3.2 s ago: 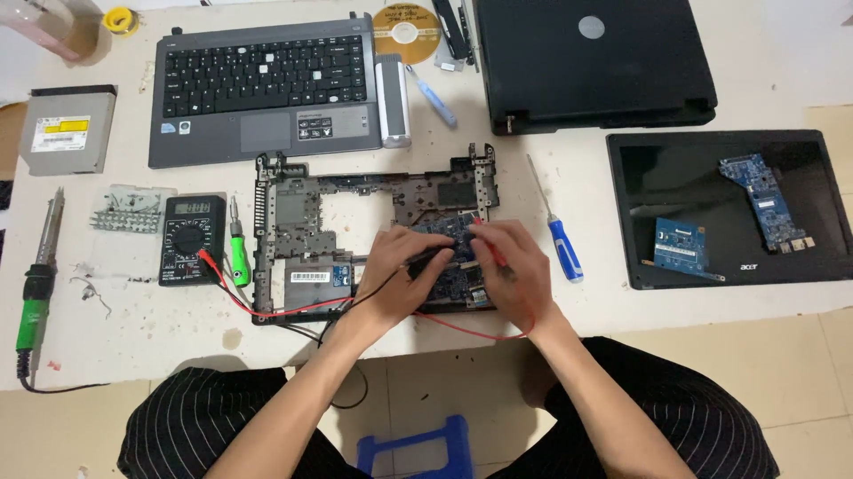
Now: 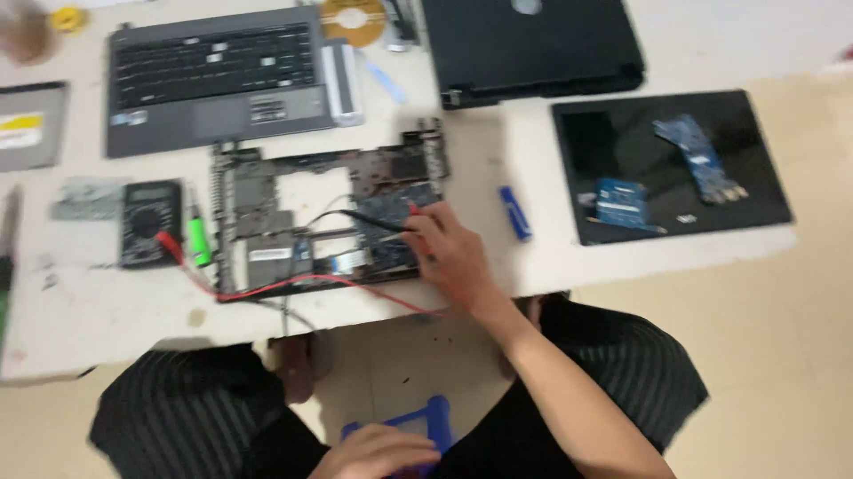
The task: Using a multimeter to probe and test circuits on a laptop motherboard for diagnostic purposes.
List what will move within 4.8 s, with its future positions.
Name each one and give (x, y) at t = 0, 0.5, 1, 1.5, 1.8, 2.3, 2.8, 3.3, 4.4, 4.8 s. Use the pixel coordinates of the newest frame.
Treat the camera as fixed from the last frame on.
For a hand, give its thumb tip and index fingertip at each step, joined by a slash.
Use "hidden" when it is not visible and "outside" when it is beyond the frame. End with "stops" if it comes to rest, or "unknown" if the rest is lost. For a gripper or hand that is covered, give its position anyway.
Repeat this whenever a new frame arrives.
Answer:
red multimeter probe: (424, 232) (426, 236) (456, 203) stops
black multimeter probe: (377, 222) (360, 216) (328, 195) (353, 194) (362, 200) (368, 204) stops
left hand: (413, 476)/(430, 461) (386, 214)/(392, 203) (351, 186)/(366, 191) (372, 178)/(375, 208) (382, 188)/(385, 201) (390, 192)/(393, 196) (391, 196)/(393, 198) (393, 197)/(395, 200) (396, 185)/(395, 202) (396, 187)/(396, 202)
right hand: (407, 234)/(409, 229) (405, 224)/(402, 217) (433, 200)/(429, 189) (429, 209)/(424, 203) (429, 204)/(422, 198) (434, 202)/(427, 198) stops

